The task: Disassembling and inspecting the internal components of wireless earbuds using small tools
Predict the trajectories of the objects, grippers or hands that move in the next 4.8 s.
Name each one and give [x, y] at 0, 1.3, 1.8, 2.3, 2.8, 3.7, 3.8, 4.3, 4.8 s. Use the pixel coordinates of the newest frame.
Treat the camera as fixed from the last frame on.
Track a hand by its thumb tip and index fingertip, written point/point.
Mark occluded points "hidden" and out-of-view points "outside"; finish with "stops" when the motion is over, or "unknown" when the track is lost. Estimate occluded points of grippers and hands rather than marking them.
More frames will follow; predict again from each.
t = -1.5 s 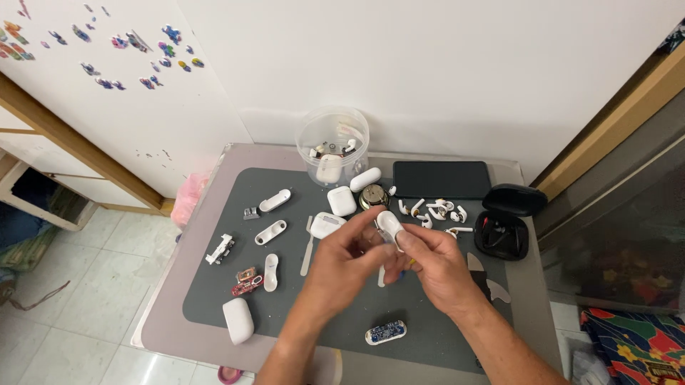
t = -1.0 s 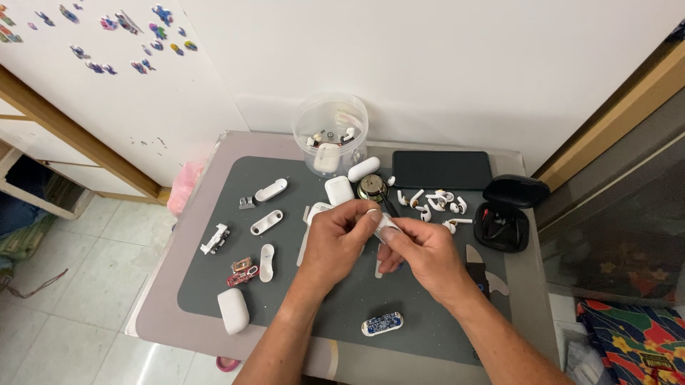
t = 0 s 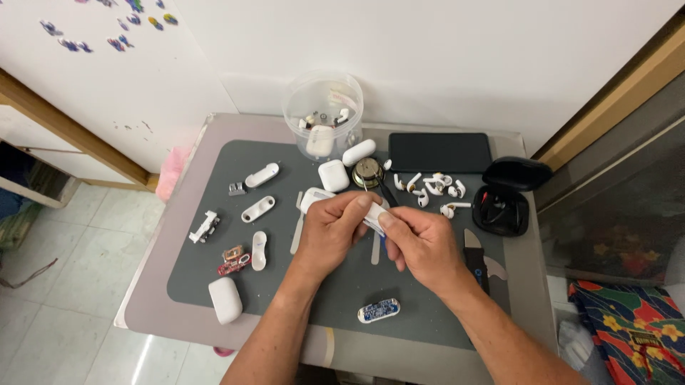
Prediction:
white earbud case lid: [376, 217] [379, 213] [366, 232] [366, 236] [362, 242] [366, 244] [367, 245] stops
white case insert with blue circuit board: [378, 310] [346, 274] [333, 254] [339, 253] [335, 254] [339, 252] stops
left hand: [366, 196]/[382, 202] [349, 284]/[350, 276] [335, 262]/[328, 268] [345, 258]/[335, 265] [346, 262]/[338, 267] [351, 268]/[337, 239] stops
right hand: [385, 216]/[376, 231] [385, 237]/[370, 195] [366, 246]/[360, 213] [367, 243]/[362, 226] [362, 252]/[359, 234] [365, 254]/[367, 246] [365, 254]/[368, 247] [363, 251]/[367, 246] [360, 256]/[366, 250]

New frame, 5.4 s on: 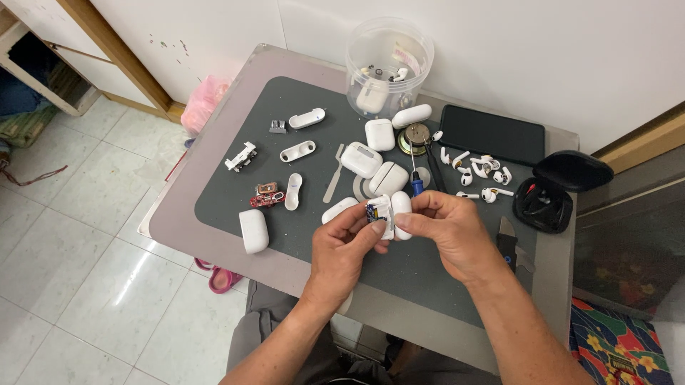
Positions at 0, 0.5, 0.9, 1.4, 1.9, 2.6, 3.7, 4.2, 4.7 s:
white earbud case lid: [401, 214] [394, 212] [388, 217] [416, 264] [446, 280] [463, 286] [462, 285] [460, 283] [462, 288]
white case insert with blue circuit board: [379, 214] [375, 211] [373, 215] [401, 260] [428, 275] [445, 281] stops
white earbud case outer shell: [338, 210] [338, 210] [338, 210] [338, 210] [338, 210] [348, 217] [375, 233] [405, 247] [407, 254]
left hand: [382, 224]/[378, 200] [374, 220]/[380, 201] [374, 224]/[379, 202] [396, 261]/[395, 232] [411, 274]/[417, 264] [338, 220]/[345, 209] [357, 232]/[365, 217] [388, 254]/[391, 235] [393, 253]/[398, 240]
right hand: [394, 218]/[399, 210] [394, 216]/[392, 206] [393, 219]/[386, 209] [420, 270]/[406, 250] [449, 294]/[440, 265] [471, 296]/[448, 272] [471, 294]/[447, 270] [474, 291]/[443, 268] [466, 298]/[445, 272]

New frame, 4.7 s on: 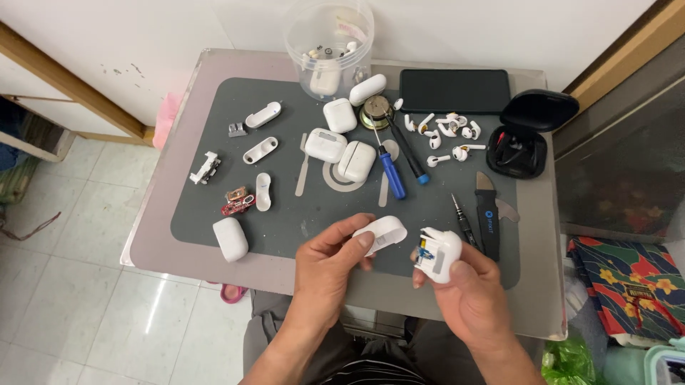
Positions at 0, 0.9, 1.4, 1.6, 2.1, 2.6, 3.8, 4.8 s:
white earbud case lid: [448, 256] [417, 248] [410, 244] [411, 242] [410, 238] [412, 240] [379, 287] [364, 259]
white case insert with blue circuit board: [429, 252] [400, 247] [397, 246] [397, 245] [398, 243] hidden hidden hidden
white earbud case outer shell: [381, 234] [377, 257] [380, 260] [382, 256] [391, 250] [400, 248] [385, 297] [391, 259]
left hand: [370, 236]/[374, 221] [394, 207]/[349, 244] [401, 203]/[363, 243] [402, 201]/[365, 241] [407, 196]/[369, 237] [412, 196]/[379, 239] [401, 272]/[395, 261] [368, 243]/[373, 234]
right hand: [452, 265]/[430, 243] [422, 253]/[411, 232] [415, 246]/[399, 237] [416, 245]/[401, 232] [416, 240]/[397, 235] [419, 236]/[392, 248] [376, 313]/[375, 316] [397, 262]/[374, 270]

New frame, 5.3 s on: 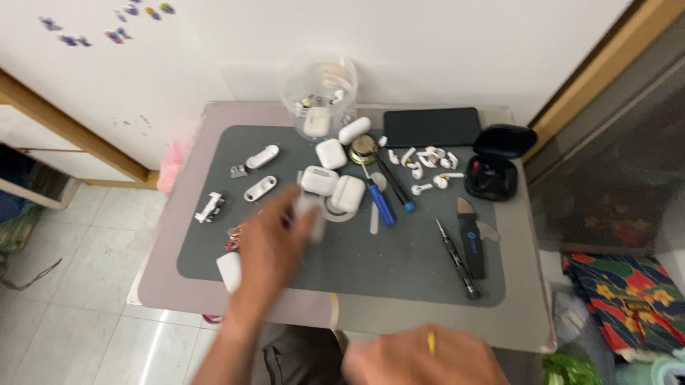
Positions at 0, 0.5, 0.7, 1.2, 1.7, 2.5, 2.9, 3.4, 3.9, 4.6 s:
white earbud case lid: [316, 217] [303, 140] [309, 151] stops
white earbud case outer shell: [305, 215] [293, 141] [300, 153] stops
white earbud case outer shell: [228, 271] [228, 271] [228, 271] [235, 273] [363, 267] [406, 259] [420, 259] stops
white plastic inner frame: [210, 206] [210, 206] [210, 206] [210, 206] [210, 206] [205, 211] [337, 257] [349, 256] [359, 265] [349, 268]
left hand: [314, 212]/[302, 191] [315, 165]/[329, 143] [220, 211]/[225, 189] [253, 278]/[226, 273] [361, 286]/[346, 259] [201, 224]/[204, 214] [314, 270]/[325, 263] [344, 274]/[344, 255] [348, 287]/[349, 272] [335, 274]/[340, 252]

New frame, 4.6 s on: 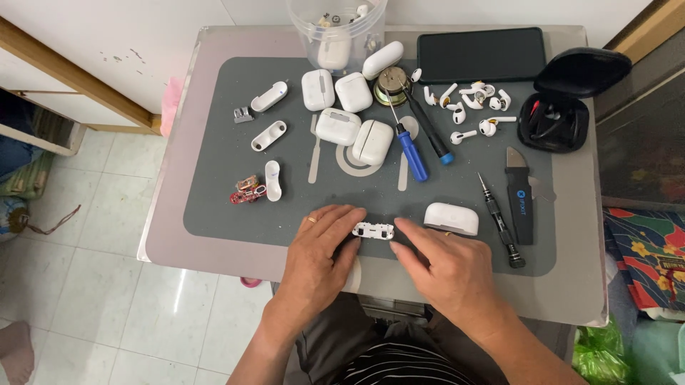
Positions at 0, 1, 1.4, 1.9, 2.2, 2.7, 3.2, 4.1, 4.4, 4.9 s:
white plastic inner frame: [374, 230] [375, 233] [379, 235] [381, 237] [381, 236] [383, 236] [385, 238] [392, 239] [400, 242] [390, 225]
left hand: [357, 236]/[363, 212] [355, 239]/[365, 216] [365, 249]/[371, 231] [360, 234]/[368, 234] [361, 221]/[371, 234] [362, 229]/[370, 229] [369, 249]/[372, 232] [381, 223]/[423, 212] [404, 266]/[395, 224] [374, 222]/[382, 215]
right hand: [398, 238]/[401, 224] [397, 237]/[398, 226] [401, 234]/[401, 220] [393, 242]/[399, 226] [400, 239]/[406, 233] [396, 247]/[403, 224] [401, 248]/[404, 236] [406, 237]/[409, 238] [425, 230]/[408, 215] [401, 234]/[401, 215]

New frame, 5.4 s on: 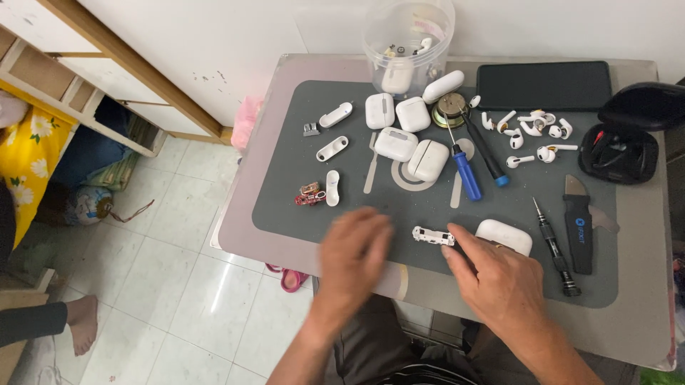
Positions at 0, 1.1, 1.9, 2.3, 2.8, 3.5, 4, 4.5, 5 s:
white plastic inner frame: [433, 235] [433, 239] [430, 228] [430, 228] [444, 241] [438, 241] [444, 237] stops
red circuit board with battery: [310, 194] [334, 205] [454, 251] [443, 231] [436, 233] [434, 237] [440, 235] stops
left hand: [382, 227]/[385, 218] [317, 206]/[330, 201] [440, 255]/[452, 239] [437, 238]/[442, 225] [425, 229]/[437, 225] [418, 245]/[437, 232] [426, 239]/[436, 231] [431, 242]/[439, 236] [434, 242]/[444, 229]
right hand: [451, 246]/[453, 229] [451, 253]/[450, 236] [463, 263]/[461, 249] [461, 255]/[469, 234] [448, 246]/[456, 241] [449, 248]/[450, 231] stops

